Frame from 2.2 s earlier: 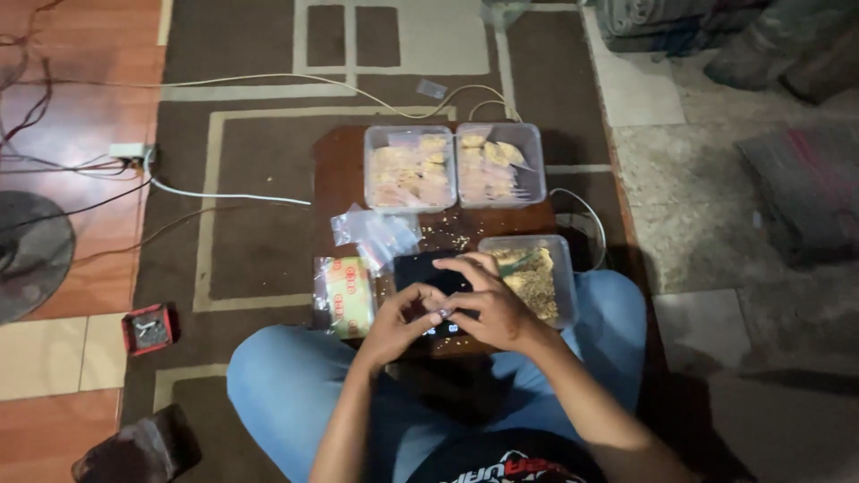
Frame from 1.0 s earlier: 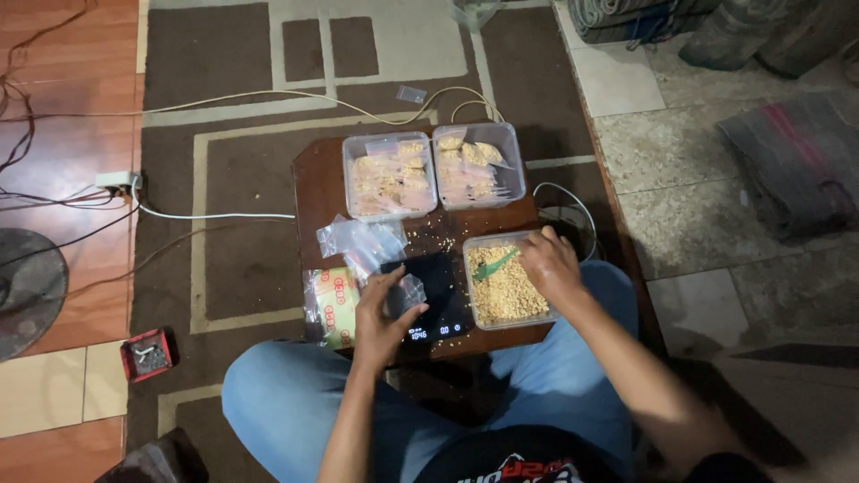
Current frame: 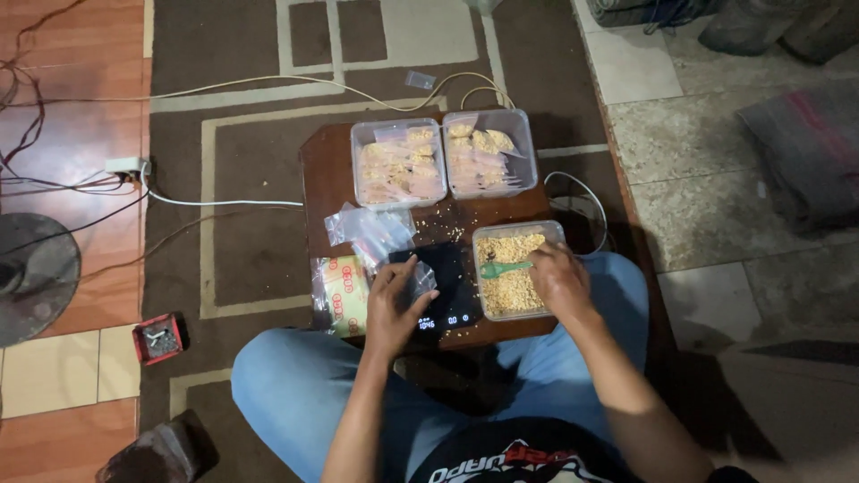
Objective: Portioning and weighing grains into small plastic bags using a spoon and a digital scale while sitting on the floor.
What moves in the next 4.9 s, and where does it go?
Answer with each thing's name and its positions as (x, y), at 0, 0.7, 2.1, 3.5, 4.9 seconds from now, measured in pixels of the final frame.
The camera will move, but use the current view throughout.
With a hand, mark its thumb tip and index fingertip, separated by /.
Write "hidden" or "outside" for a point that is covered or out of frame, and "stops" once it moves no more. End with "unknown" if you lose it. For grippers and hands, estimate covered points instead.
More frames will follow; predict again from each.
green plastic spoon: (499, 268) (503, 239) (477, 264) (479, 259) (494, 250)
left hand: (438, 294)/(416, 256) (443, 297)/(422, 265) (445, 303)/(429, 274) stops
right hand: (531, 265)/(528, 262) (524, 246)/(510, 240) (509, 266)/(491, 265) (514, 256)/(493, 254) (525, 243)/(506, 243)

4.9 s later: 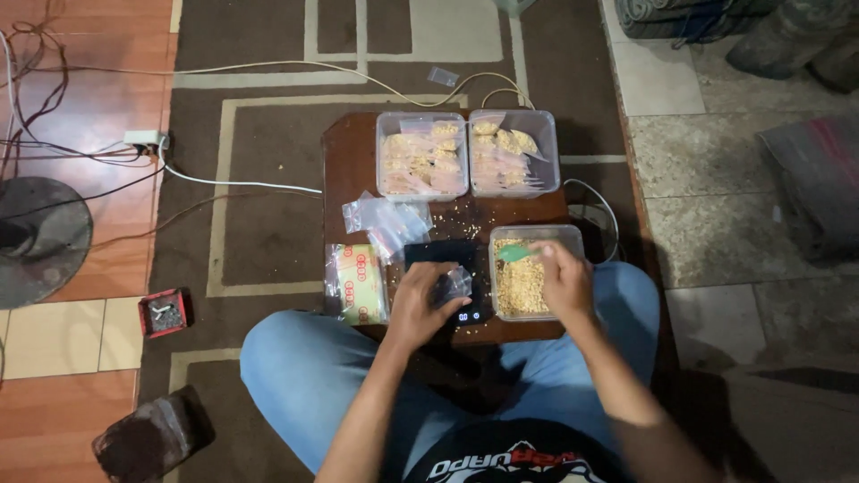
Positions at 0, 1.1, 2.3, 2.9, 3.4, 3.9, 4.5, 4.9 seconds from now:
green plastic spoon: (517, 252) (478, 279) (532, 252) (530, 254) (491, 266) (516, 268) (491, 270) (520, 253)
right hand: (547, 249)/(528, 247) (513, 270)/(494, 270) (564, 244)/(545, 244) (559, 244)/(542, 245) (525, 264)/(507, 265) (540, 257)/(524, 261) (526, 256)/(509, 257) (547, 249)/(530, 247)

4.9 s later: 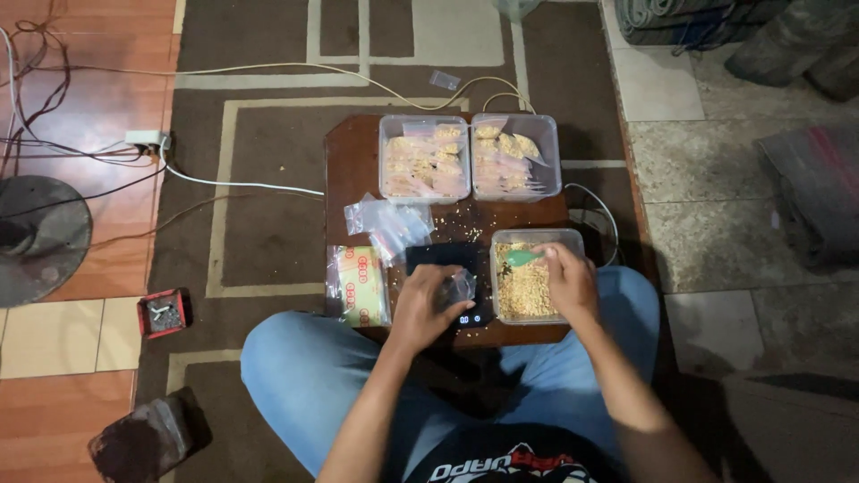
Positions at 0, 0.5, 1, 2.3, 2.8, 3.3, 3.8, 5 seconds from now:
green plastic spoon: (522, 258) (522, 271) (482, 280) (500, 274) (528, 253) (524, 260) (480, 281) (502, 274)
right hand: (549, 253)/(532, 252) (552, 257)/(535, 260) (516, 267)/(498, 266) (537, 260)/(518, 261) (550, 251)/(534, 250) (558, 251)/(540, 253) (514, 274)/(496, 274) (536, 258)/(518, 259)

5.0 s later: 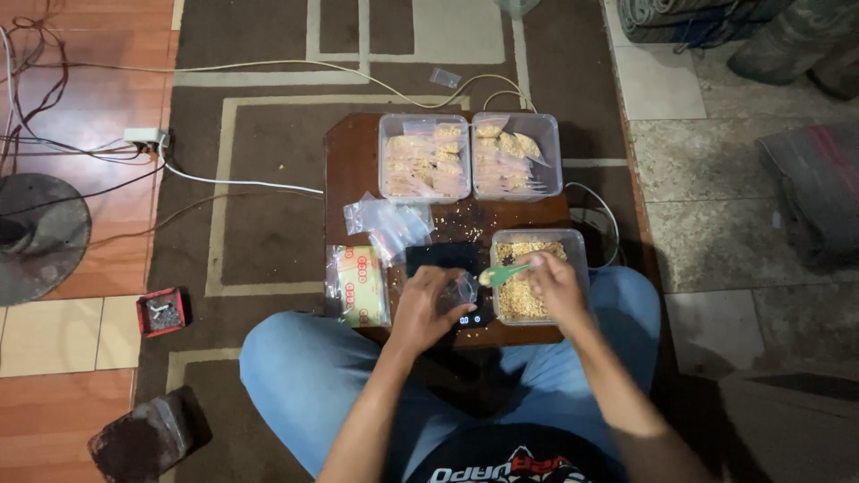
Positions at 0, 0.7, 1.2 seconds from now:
green plastic spoon: (502, 274) (515, 270) (524, 269)
right hand: (537, 258)/(518, 258) (539, 260)/(526, 261) (556, 258)/(539, 257)

